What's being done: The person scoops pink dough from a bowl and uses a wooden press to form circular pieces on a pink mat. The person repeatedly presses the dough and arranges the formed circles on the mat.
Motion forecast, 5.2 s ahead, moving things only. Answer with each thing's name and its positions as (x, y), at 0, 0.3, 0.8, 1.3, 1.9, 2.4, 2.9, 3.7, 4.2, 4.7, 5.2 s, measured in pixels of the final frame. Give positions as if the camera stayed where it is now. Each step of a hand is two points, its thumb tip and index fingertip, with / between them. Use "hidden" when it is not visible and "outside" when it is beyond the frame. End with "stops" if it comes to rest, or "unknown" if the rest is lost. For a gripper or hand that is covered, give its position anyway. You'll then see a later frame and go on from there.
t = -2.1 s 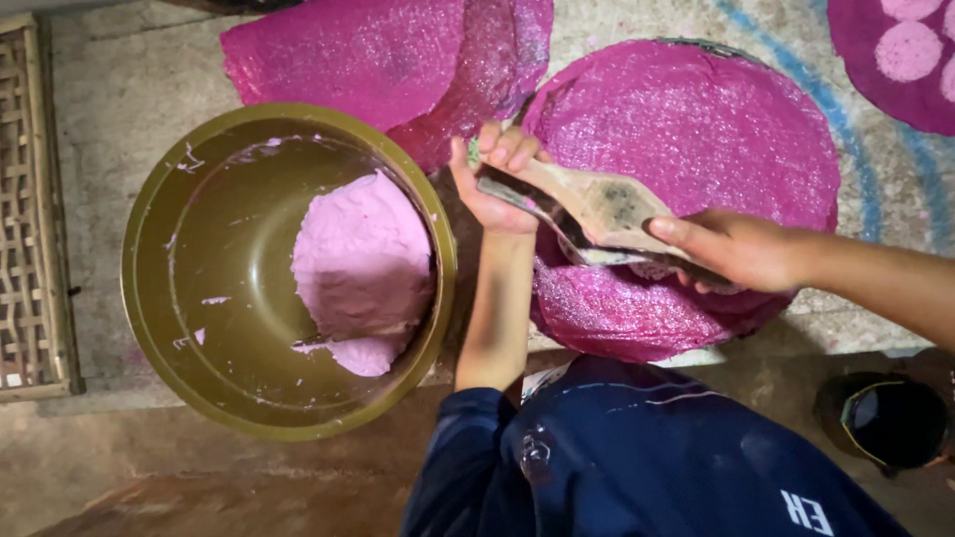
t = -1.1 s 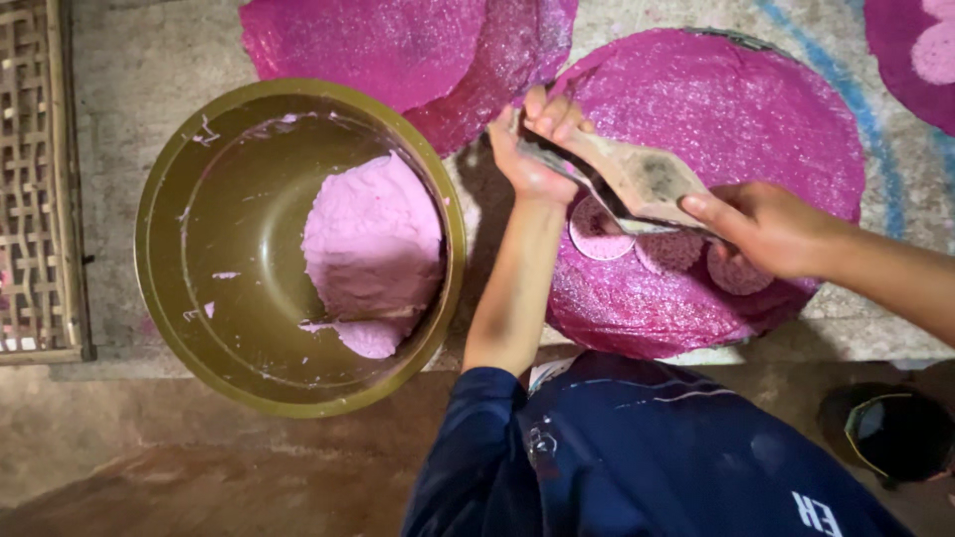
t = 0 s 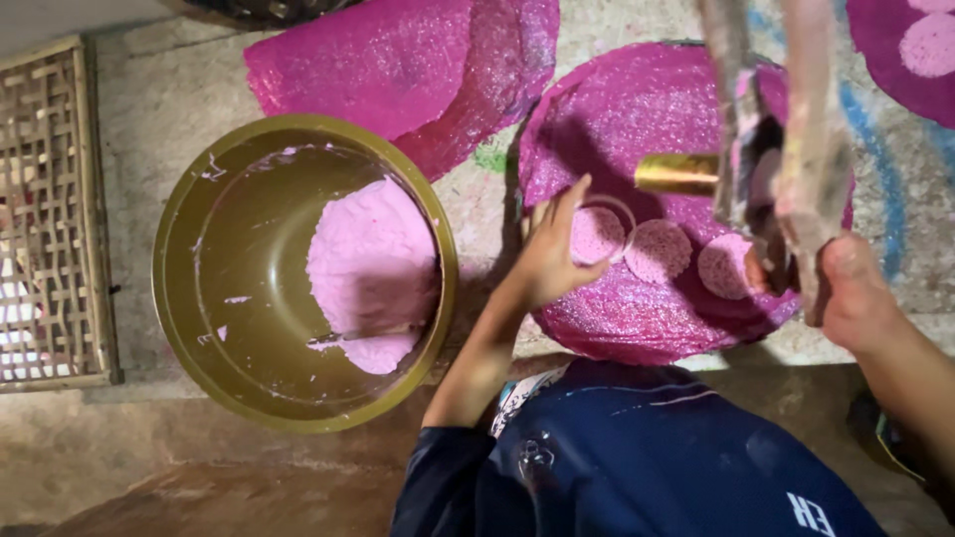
wooden dough press with brass cylinder: (768, 172) (776, 172) (667, 189) (597, 170) (600, 150) (666, 94) (702, 467) (278, 427) (174, 426) (159, 430) (231, 416)
thin white ring mold: (601, 230) (584, 180) (571, 173) stops
narrow dough spatula: (367, 334) (367, 334) (367, 334) (367, 334) (367, 334) (367, 334) (367, 334) hidden hidden (376, 347) (327, 331)
left hand: (608, 268)/(583, 173) (601, 206)/(563, 123) (562, 140)/(587, 98) (479, 99)/(496, 125) (493, 77)/(505, 106) (536, 48)/(569, 38) (706, 481)/(718, 420) (289, 472)/(290, 441) (211, 426)/(209, 427) (196, 424)/(164, 417) (273, 426)/(198, 386)
right hand: (843, 250)/(758, 246) (846, 247)/(765, 235) (738, 210)/(717, 260) (647, 175)/(661, 211) (650, 158)/(657, 159) (731, 97)/(749, 118) (835, 506)/(766, 394) (230, 345)/(169, 378) (346, 317)/(346, 310) (401, 362)/(382, 347) (320, 363)/(319, 345)

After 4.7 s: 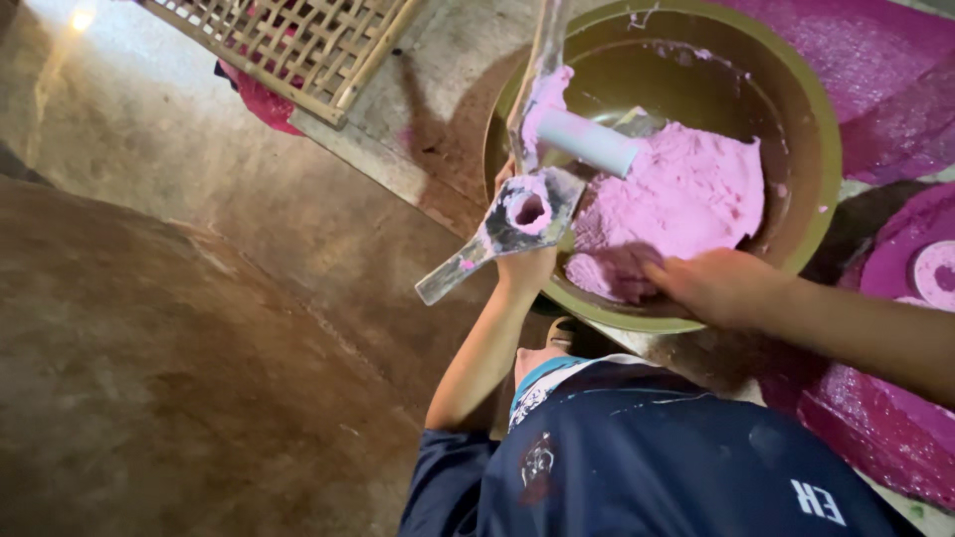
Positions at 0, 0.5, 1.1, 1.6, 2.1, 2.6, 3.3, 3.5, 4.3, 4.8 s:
wooden dough press with brass cylinder: (534, 182) (604, 216) (570, 216) (570, 216) (522, 181) (522, 145) (519, 118) (739, 245) outside outside
narrow dough spatula: (634, 272) (707, 222) (654, 231) (641, 201) (657, 199) (622, 210) stops
left hand: (562, 200)/(550, 175) (625, 249)/(611, 175) (594, 239)/(590, 224) (575, 226)/(570, 173) (543, 197)/(553, 191) (550, 181)/(541, 135) (531, 178)/(524, 149) (680, 299)/(700, 256) outside outside
right hand: (683, 295)/(663, 273) (786, 229)/(754, 221) (798, 246)/(790, 243) (797, 231)/(789, 219) (732, 236)/(722, 219) (662, 249)/(644, 215) (646, 255)/(633, 198) (927, 223)/(902, 103) outside outside

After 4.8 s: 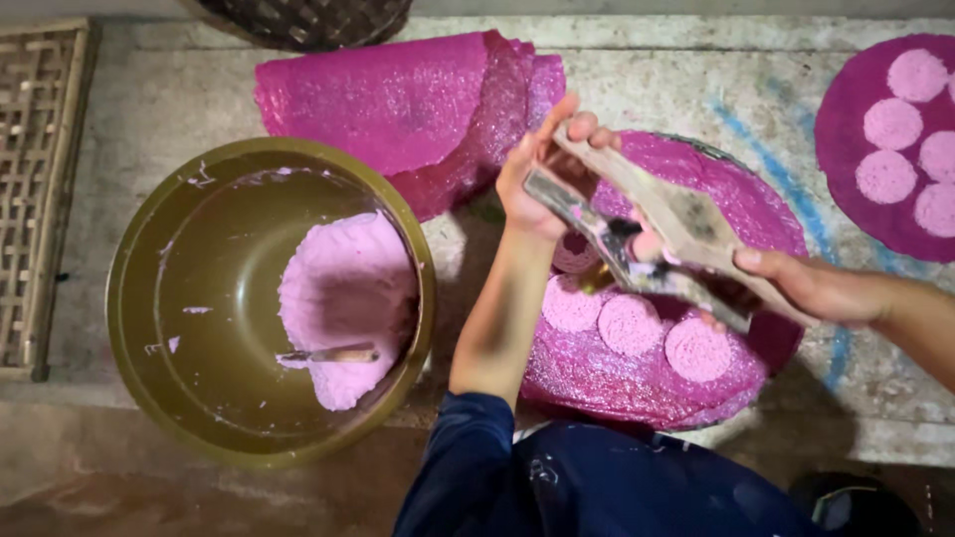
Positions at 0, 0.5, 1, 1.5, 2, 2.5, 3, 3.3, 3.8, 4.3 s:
wooden dough press with brass cylinder: (657, 239) (633, 217) (687, 233) (835, 258) (844, 285) (858, 290) (840, 293) (807, 291) (621, 300) (573, 255)
thin white ring mold: (573, 245) (573, 245) (573, 245) (573, 245) (604, 307) (586, 260) (556, 248) (560, 270) (560, 282) (560, 282)
round tray covered with pink mat: (662, 279) (662, 279) (662, 279) (663, 260) (667, 260) (667, 260) (674, 262) (656, 264) stops
left hand: (520, 141)/(569, 113) (517, 131)/(535, 129) (555, 140)/(552, 131) (521, 268)/(519, 252) (614, 351)/(586, 265) (604, 304)/(557, 221) (546, 295)/(553, 268) (564, 305)/(569, 297) (483, 211)/(566, 181) (450, 191)/(469, 187)
right hand: (735, 253)/(708, 298) (696, 234)/(701, 292) (755, 291)/(695, 283) (914, 341)/(757, 272) (909, 381)/(767, 308) (920, 389)/(786, 314) (899, 386)/(779, 321) (865, 385)/(748, 312) (695, 316)/(659, 351) (627, 270)/(642, 314)

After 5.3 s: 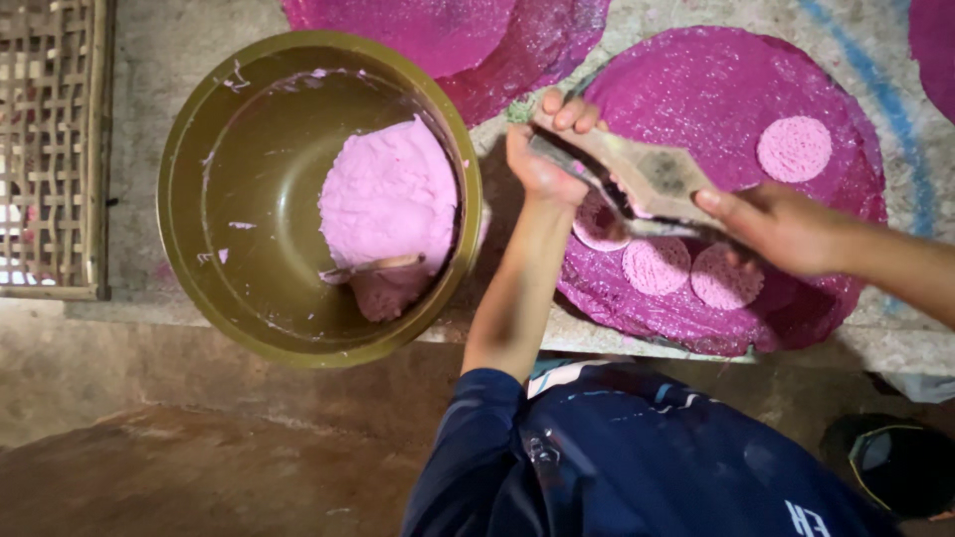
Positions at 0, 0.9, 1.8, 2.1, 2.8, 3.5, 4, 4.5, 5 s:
wooden dough press with brass cylinder: (648, 185) (719, 161) (917, 204) (748, 204) (692, 164) (722, 147) (610, 354) (477, 506) (271, 342)
thin white ring mold: (603, 219) (603, 219) (671, 196) (677, 199) (695, 207) (695, 207) (695, 207) (695, 207) hidden
left hand: (525, 113)/(548, 112) (627, 224)/(598, 137) (680, 222)/(677, 125) (677, 76)/(713, 69) (586, 92)/(595, 115) (613, 57)/(623, 86) (641, 360)/(671, 320) (437, 451)/(452, 415) (311, 390)/(308, 352)
right hand: (698, 191)/(718, 243) (805, 217)/(745, 238) outside/(884, 242) (809, 221)/(788, 277) (747, 169)/(774, 211) (781, 152)/(810, 189) (751, 392)/(772, 284) outside/(573, 492) (337, 251)/(300, 220)

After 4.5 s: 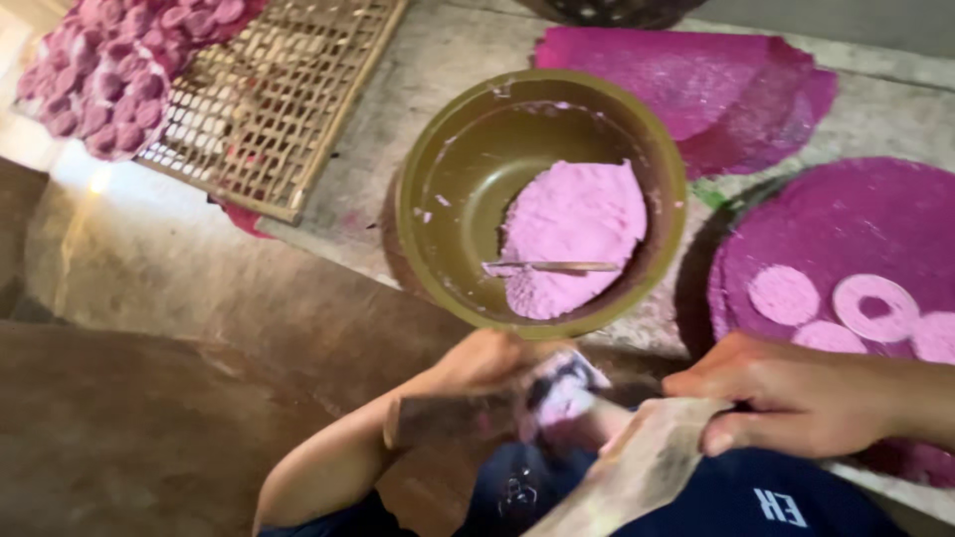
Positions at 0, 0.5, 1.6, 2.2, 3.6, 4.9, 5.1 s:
wooden dough press with brass cylinder: (589, 425) (453, 243) (415, 226) (500, 238) (479, 253) (444, 175) (664, 248)
narrow dough spatula: (552, 267) (552, 267) (557, 301) (526, 247) (499, 269) (529, 250) (529, 250)
left hand: (548, 385)/(577, 358) (465, 292)/(472, 265) (441, 237)/(427, 226) (527, 257)/(511, 224) (488, 257)/(502, 237) (466, 221)/(462, 198) (617, 320)/(655, 294)
right hand: (717, 441)/(702, 429) (561, 180)/(546, 148) (597, 294)/(592, 290) (569, 248)/(570, 234) (537, 276)/(525, 262) (563, 266)/(553, 227) (820, 193)/(695, 125)

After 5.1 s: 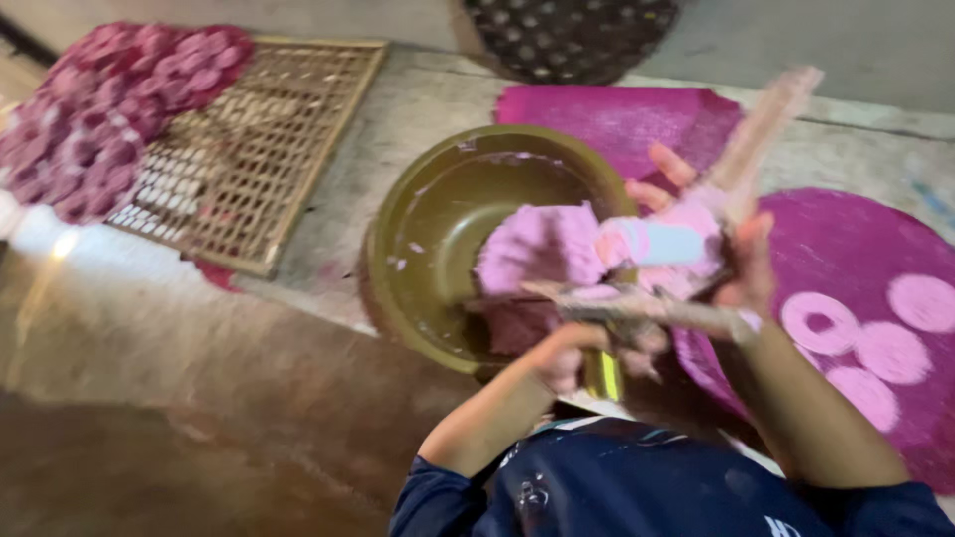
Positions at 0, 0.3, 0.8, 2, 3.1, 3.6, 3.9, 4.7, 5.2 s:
wooden dough press with brass cylinder: (645, 276) (774, 325) (838, 352) (846, 267) outside outside outside (938, 366) (762, 327)
thin white ring mold: (819, 324) (819, 324) (819, 324) (819, 324) (788, 304) (778, 285) (731, 252) (709, 296) (724, 280)
round tray covered with pink mat: (836, 328) (836, 328) (836, 328) (836, 328) (836, 328) (836, 328) (782, 319) (782, 298) (782, 298)
left hand: (606, 346)/(639, 321) (738, 368)/(745, 323) (830, 404)/(843, 369) (759, 158)/(794, 164) (789, 319)/(807, 267) (799, 314)/(782, 233) (665, 237)/(670, 221) (693, 328)/(702, 323) (686, 198)/(766, 201)
right hand: (775, 221)/(664, 166) (948, 376)/outside (888, 380)/(930, 308) (905, 309)/(885, 360) outside outside outside outside/(875, 400) (824, 371)/(767, 399)

